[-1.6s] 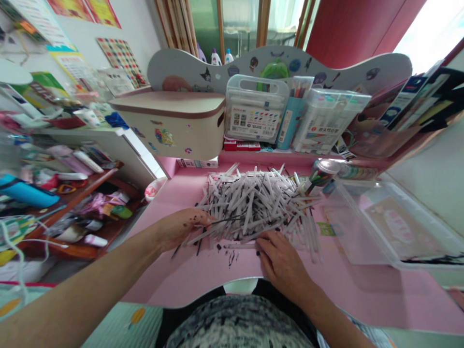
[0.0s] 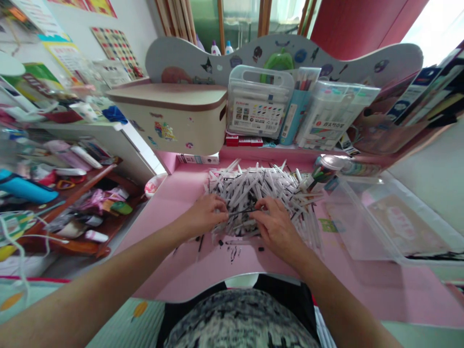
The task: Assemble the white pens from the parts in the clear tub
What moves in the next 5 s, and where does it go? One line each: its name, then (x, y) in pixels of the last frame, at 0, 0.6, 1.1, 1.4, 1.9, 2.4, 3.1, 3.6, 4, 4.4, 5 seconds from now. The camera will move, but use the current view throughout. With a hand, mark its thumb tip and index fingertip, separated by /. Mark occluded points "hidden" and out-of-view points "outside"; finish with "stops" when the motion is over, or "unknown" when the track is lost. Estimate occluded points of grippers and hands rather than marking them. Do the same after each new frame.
black pen refill: (241, 213) (240, 210) (240, 210) (240, 210) hidden hidden hidden hidden (259, 220) (262, 225) (260, 228)
left hand: (228, 217)/(227, 221) (228, 215)/(228, 212) (240, 252)/(244, 251) (255, 270)/(261, 268) (253, 273)/(257, 265) (212, 232)/(222, 227) (212, 232)/(221, 228) (220, 234)/(228, 230) (241, 232)/(246, 227) (260, 218)/(262, 220) (259, 218)/(258, 223)
right hand: (260, 221)/(248, 220) (260, 234)/(253, 233) (264, 229)/(257, 228) (270, 222)/(263, 224) (286, 224)/(269, 218) (281, 241)/(281, 243) (280, 236)/(279, 238) (280, 236)/(275, 238) (278, 237)/(271, 239) (274, 241)/(267, 243) (272, 246)/(265, 245)

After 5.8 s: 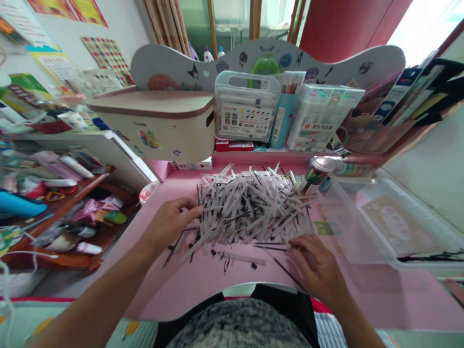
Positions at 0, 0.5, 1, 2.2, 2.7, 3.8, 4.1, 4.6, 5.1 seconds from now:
black pen refill: (198, 197) (173, 191) (168, 190) (165, 185) (163, 190) stops
translucent white pen barrel: (246, 258) (246, 258) (246, 258) (246, 258) (246, 258) (246, 258) (246, 258) (246, 258) (245, 248)
left hand: (203, 207)/(198, 216) (174, 196)/(168, 200) (170, 192)/(166, 197) (168, 184)/(164, 184) (160, 203)/(162, 202) (175, 207)/(178, 202) (181, 219)/(180, 213) (178, 227)/(178, 221) (177, 230)/(178, 224)
right hand: (292, 250)/(288, 246) (293, 250)/(290, 247) (292, 250)/(290, 245) (288, 257)/(286, 253) (287, 277)/(287, 275) (294, 280)/(292, 274) (297, 281)/(294, 277) (266, 263)/(264, 263) (265, 249)/(264, 250)

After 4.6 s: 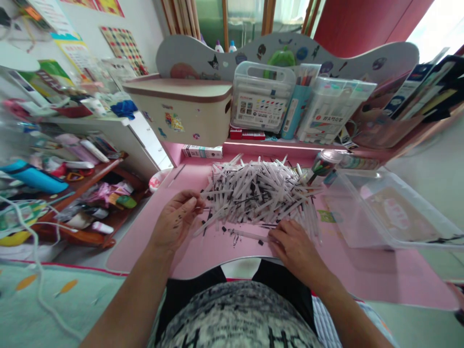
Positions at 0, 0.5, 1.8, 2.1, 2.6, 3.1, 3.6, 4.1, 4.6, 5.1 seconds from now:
translucent white pen barrel: (253, 235) (253, 227) (291, 195) (287, 187) (246, 188) (186, 170) (189, 172) (188, 173) stops
black pen refill: (292, 247) (292, 247) (292, 247) (292, 247) (292, 247) (292, 247) (292, 247) (292, 247) (292, 247) (289, 236)
left hand: (197, 200)/(196, 196) (197, 202)/(195, 199) (221, 218)/(222, 216) (240, 213)/(243, 213) (251, 187)/(249, 194) (186, 176)/(183, 180) (184, 176)/(182, 179) (189, 175)/(184, 174) (211, 218)/(211, 213) (208, 215)/(210, 211)
right hand: (271, 240)/(269, 241) (270, 230)/(269, 231) (302, 211)/(300, 211) (294, 199)/(293, 202) (251, 208)/(251, 211) (300, 227)/(299, 229) (302, 245)/(300, 247) (292, 250)/(291, 251) (297, 242)/(294, 247) (290, 240)/(285, 239)

